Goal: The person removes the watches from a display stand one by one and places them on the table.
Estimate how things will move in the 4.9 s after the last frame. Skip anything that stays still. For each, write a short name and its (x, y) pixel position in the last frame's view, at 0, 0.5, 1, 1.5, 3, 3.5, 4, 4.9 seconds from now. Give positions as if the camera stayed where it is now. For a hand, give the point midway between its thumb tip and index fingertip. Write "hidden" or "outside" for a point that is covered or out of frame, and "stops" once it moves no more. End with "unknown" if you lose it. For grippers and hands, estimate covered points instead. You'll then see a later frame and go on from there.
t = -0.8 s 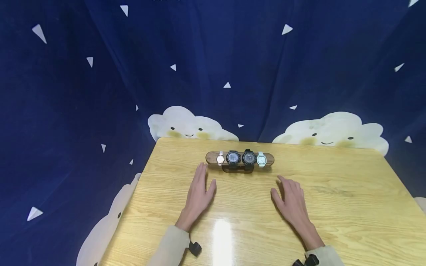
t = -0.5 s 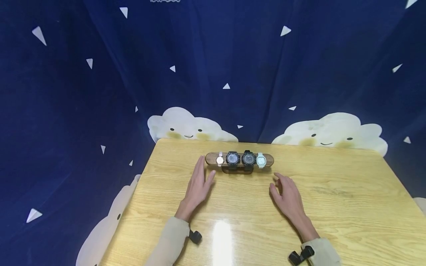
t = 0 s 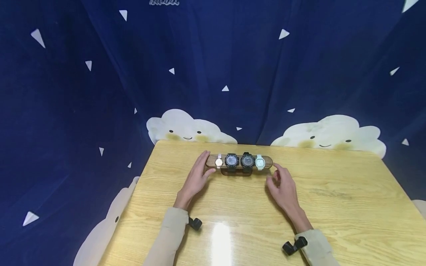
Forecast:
right hand: (273, 170) (264, 165) stops

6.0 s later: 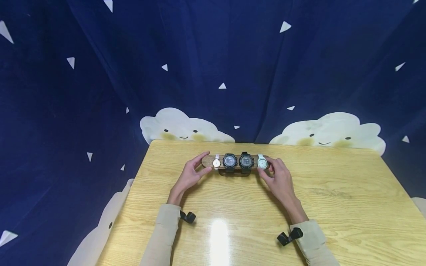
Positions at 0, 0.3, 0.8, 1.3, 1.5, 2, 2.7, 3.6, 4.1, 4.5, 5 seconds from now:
mint green digital watch: (262, 163) (262, 163) (263, 163) (264, 163) (264, 163) (265, 164) (266, 164) (271, 163) (273, 162) (275, 162) (277, 161)
right hand: (263, 164) (263, 164) (264, 164) (265, 164) (265, 164) (266, 165) (268, 165) (273, 165) (275, 164) (277, 164) (279, 163)

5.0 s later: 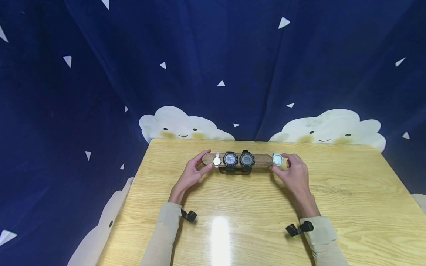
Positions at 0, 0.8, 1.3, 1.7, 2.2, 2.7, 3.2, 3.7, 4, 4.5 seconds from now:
mint green digital watch: (277, 159) (280, 159) (283, 160) (286, 161) (287, 161) (285, 162) (286, 162) (290, 161) (292, 161) (294, 161)
right hand: (279, 160) (282, 160) (284, 161) (287, 161) (288, 161) (287, 162) (287, 163) (292, 163) (294, 164) (296, 165)

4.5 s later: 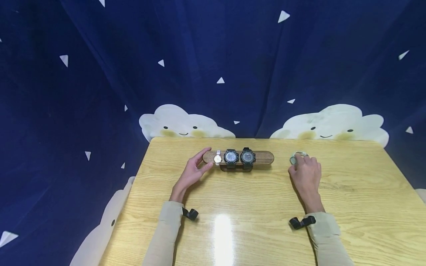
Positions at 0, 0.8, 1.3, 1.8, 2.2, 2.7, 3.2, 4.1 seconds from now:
right hand: (297, 162) (297, 162) (294, 162) (291, 157) (286, 157) (282, 156) (278, 155) (266, 158)

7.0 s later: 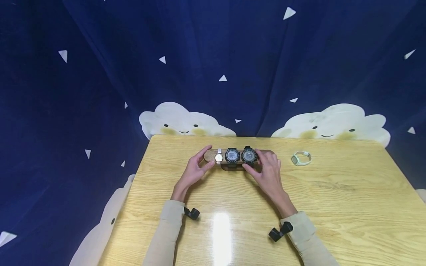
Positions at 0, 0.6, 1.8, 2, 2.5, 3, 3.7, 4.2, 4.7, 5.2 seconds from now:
black digital sports watch: (249, 155) (250, 155) (252, 156) (252, 156) (255, 156) (256, 156) (259, 156) (262, 156) (265, 156) (269, 155)
right hand: (250, 158) (251, 156) (252, 158) (252, 158) (256, 158) (257, 158) (261, 157) (264, 158) (266, 159) (271, 159)

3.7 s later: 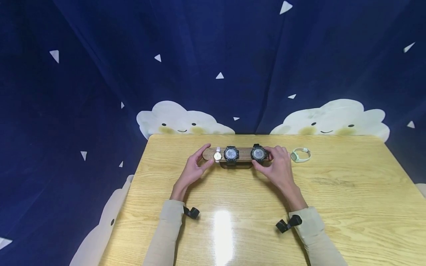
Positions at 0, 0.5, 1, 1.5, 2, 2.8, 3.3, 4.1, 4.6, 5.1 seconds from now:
black digital sports watch: (258, 154) (261, 153) (264, 154) (268, 153) (273, 152) (281, 150) (290, 148) (302, 147) (310, 147) (315, 149)
right hand: (260, 155) (263, 155) (265, 156) (270, 156) (276, 155) (282, 152) (291, 149) (302, 147) (309, 148) (316, 150)

